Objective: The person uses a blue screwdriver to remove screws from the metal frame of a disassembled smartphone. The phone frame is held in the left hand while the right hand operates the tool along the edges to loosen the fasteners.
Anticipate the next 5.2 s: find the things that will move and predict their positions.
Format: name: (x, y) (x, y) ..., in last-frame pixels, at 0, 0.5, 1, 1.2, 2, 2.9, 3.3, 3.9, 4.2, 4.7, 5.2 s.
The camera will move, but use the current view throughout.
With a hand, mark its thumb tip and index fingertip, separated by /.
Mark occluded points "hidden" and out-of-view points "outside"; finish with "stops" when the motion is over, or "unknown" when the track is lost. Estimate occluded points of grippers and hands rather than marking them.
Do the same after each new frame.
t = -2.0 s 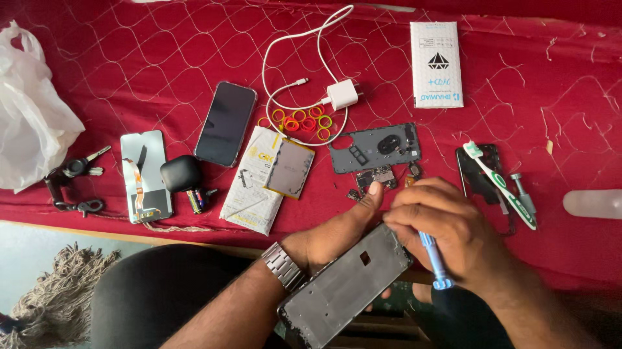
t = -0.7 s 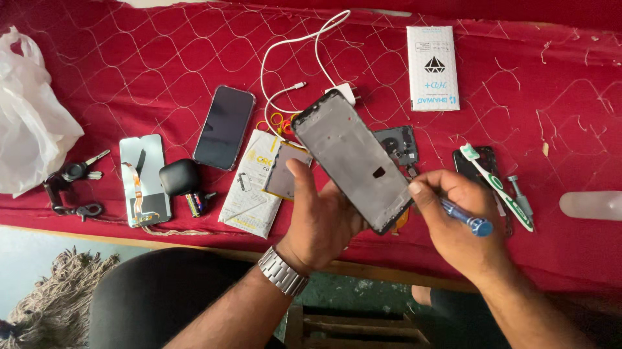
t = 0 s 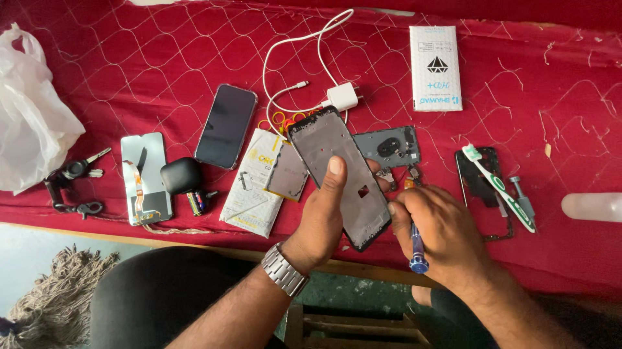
grey metal smartphone frame: (340, 177) (334, 176) (325, 170) (324, 169) (323, 173) (323, 170) (325, 169) stops
blue screwdriver: (416, 240) (483, 236) (443, 242) (444, 242) (453, 244) (454, 250) (457, 251) (456, 249) (456, 250) (450, 253) (453, 254)
left hand: (330, 162)/(375, 169) (285, 147)/(365, 160) (273, 148)/(358, 148) (278, 147)/(357, 148) (350, 211)/(360, 147) (351, 212)/(363, 142) (349, 212)/(363, 142) (347, 211)/(362, 143) (350, 211)/(364, 141) (349, 211)/(362, 143) (348, 215)/(367, 147)
right hand: (393, 206)/(402, 207) (455, 188)/(436, 204) (410, 225)/(423, 208) (410, 222)/(426, 209) (415, 218)/(440, 211) (418, 221)/(438, 215) (419, 219)/(442, 216) (417, 219)/(436, 217) stops

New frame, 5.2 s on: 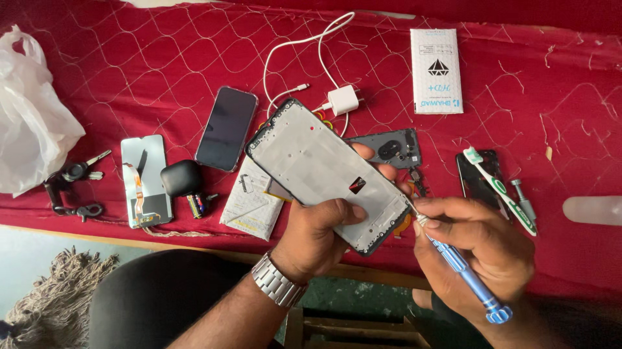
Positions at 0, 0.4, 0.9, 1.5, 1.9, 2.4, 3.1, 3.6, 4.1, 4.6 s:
grey metal smartphone frame: (328, 175) (329, 175) (330, 176) (338, 179) (342, 181) (337, 179) (330, 177) stops
blue screwdriver: (455, 261) (452, 257) (451, 256) (439, 243) (434, 244) (482, 237) (441, 242) (443, 244) (443, 249) (442, 250)
left hand: (348, 219)/(368, 151) (349, 220)/(369, 152) (350, 219)/(369, 152) (362, 227)/(382, 171) (369, 225)/(383, 168) (355, 218)/(372, 158) stops
right hand: (417, 226)/(433, 223) (413, 226)/(431, 220) (411, 227)/(430, 219) (401, 210)/(408, 195) (410, 221)/(420, 211) (482, 202)/(452, 186) (411, 223)/(431, 211) (409, 222)/(432, 212) stops

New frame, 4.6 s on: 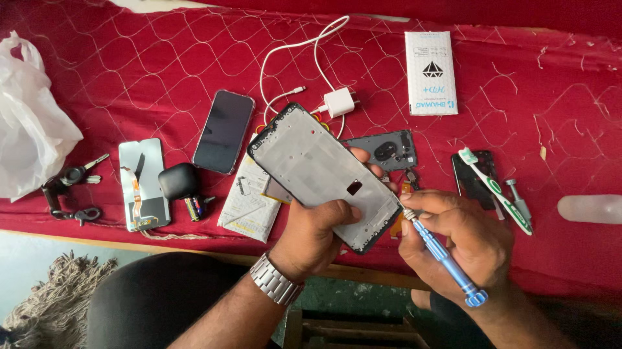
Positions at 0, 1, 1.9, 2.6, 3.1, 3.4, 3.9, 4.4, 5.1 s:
grey metal smartphone frame: (325, 177) (323, 175) (324, 177) (328, 182) (325, 179) (332, 184) (335, 185) (335, 180) (353, 193)
left hand: (347, 219)/(364, 155) (343, 216)/(362, 154) (343, 220)/(362, 157) (346, 222)/(369, 162) (343, 216)/(364, 156) (351, 226)/(373, 166) (353, 224)/(377, 166) (349, 221)/(374, 161) (374, 238)/(396, 184)
right hand: (400, 218)/(424, 215) (403, 222)/(426, 216) (405, 226)/(428, 223) (397, 220)/(423, 222) (397, 217)/(423, 217) (394, 217)/(419, 216) (396, 215)/(424, 217) (414, 216)/(431, 209) (406, 216)/(412, 210)

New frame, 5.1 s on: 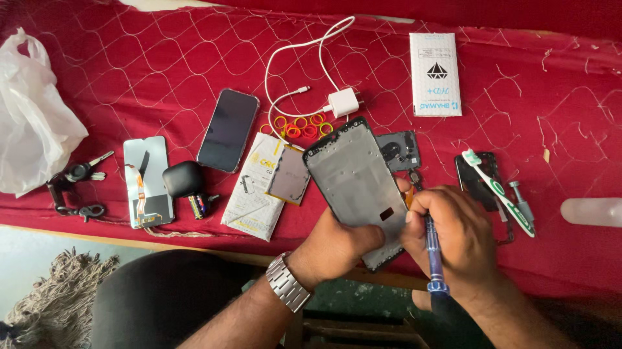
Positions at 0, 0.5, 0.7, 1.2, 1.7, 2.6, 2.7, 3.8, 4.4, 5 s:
grey metal smartphone frame: (358, 193) (351, 186) (352, 187) (357, 194) (338, 181) stops
blue screwdriver: (433, 247) (459, 248) (439, 244) (469, 252) (437, 245) (430, 243) (430, 242) (432, 249) stops
left hand: (378, 238)/(401, 184) (364, 229)/(387, 171) (367, 231)/(390, 171) (372, 239)/(397, 181) (357, 222)/(376, 159) (365, 228)/(383, 167) (365, 229)/(384, 168) (360, 227)/(383, 166) stops
right hand: (410, 216)/(417, 210) (428, 197)/(431, 201) (405, 213)/(412, 198) (439, 202)/(431, 199) (406, 221)/(425, 208) (399, 220)/(419, 212) (400, 220)/(420, 213) (401, 225)/(423, 215) (400, 222)/(418, 216) (398, 222)/(415, 217)

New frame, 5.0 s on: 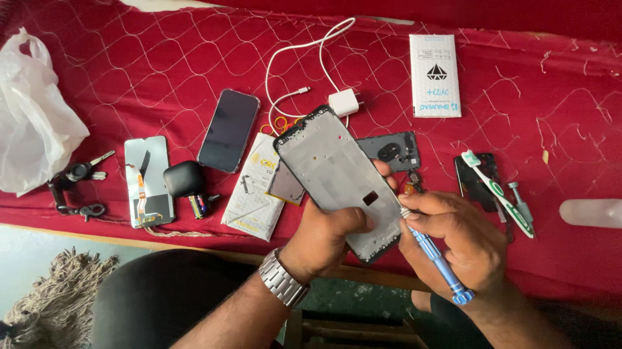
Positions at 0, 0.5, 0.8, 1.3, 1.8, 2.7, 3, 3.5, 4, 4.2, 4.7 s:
grey metal smartphone frame: (340, 183) (344, 185) (362, 192) (372, 201) (357, 191) (347, 186) (348, 187) (352, 190) stops
left hand: (359, 226)/(381, 168) (359, 232)/(385, 169) (373, 233)/(392, 174) (392, 239)/(404, 213) (375, 226)/(388, 191) (361, 225)/(379, 165) (361, 227)/(379, 166) (368, 233)/(386, 171) (368, 231)/(383, 172) (366, 232)/(381, 169) (371, 231)/(385, 171)
right hand: (398, 222)/(416, 217) (408, 215)/(425, 207) (399, 207)/(408, 189) (404, 215)/(416, 204) (411, 215)/(418, 210) (399, 220)/(417, 210) (397, 222)/(420, 213) (397, 217)/(420, 216) stops

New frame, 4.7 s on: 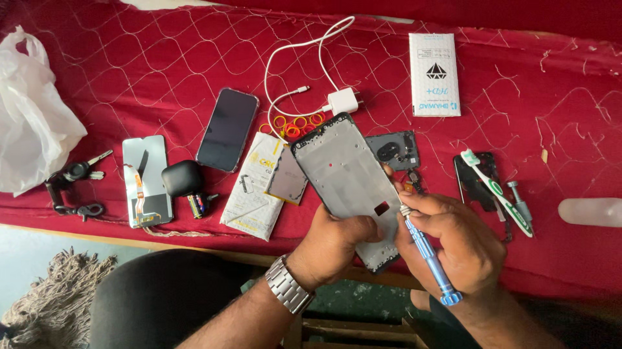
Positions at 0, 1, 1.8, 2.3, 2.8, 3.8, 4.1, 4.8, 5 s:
grey metal smartphone frame: (353, 192) (352, 189) (356, 193) (357, 194) (352, 190) (363, 195) (359, 192) (370, 199) (362, 193)
blue screwdriver: (425, 248) (435, 248) (430, 244) (430, 245) (430, 250) (442, 243) (444, 236) (425, 245) (440, 244)
left hand: (372, 231)/(386, 171) (372, 227)/(385, 177) (374, 232)/(389, 172) (374, 232)/(391, 182) (370, 234)/(387, 173) (380, 233)/(392, 209) (369, 232)/(387, 183) (384, 236)/(396, 205) (379, 230)/(388, 202)
right hand: (397, 216)/(419, 216) (399, 217)/(431, 214) (405, 213)/(430, 217) (405, 215)/(429, 219) (401, 218)/(427, 222) (422, 205)/(420, 204) (412, 200)/(418, 189) (407, 210)/(412, 204) (416, 206)/(420, 207)

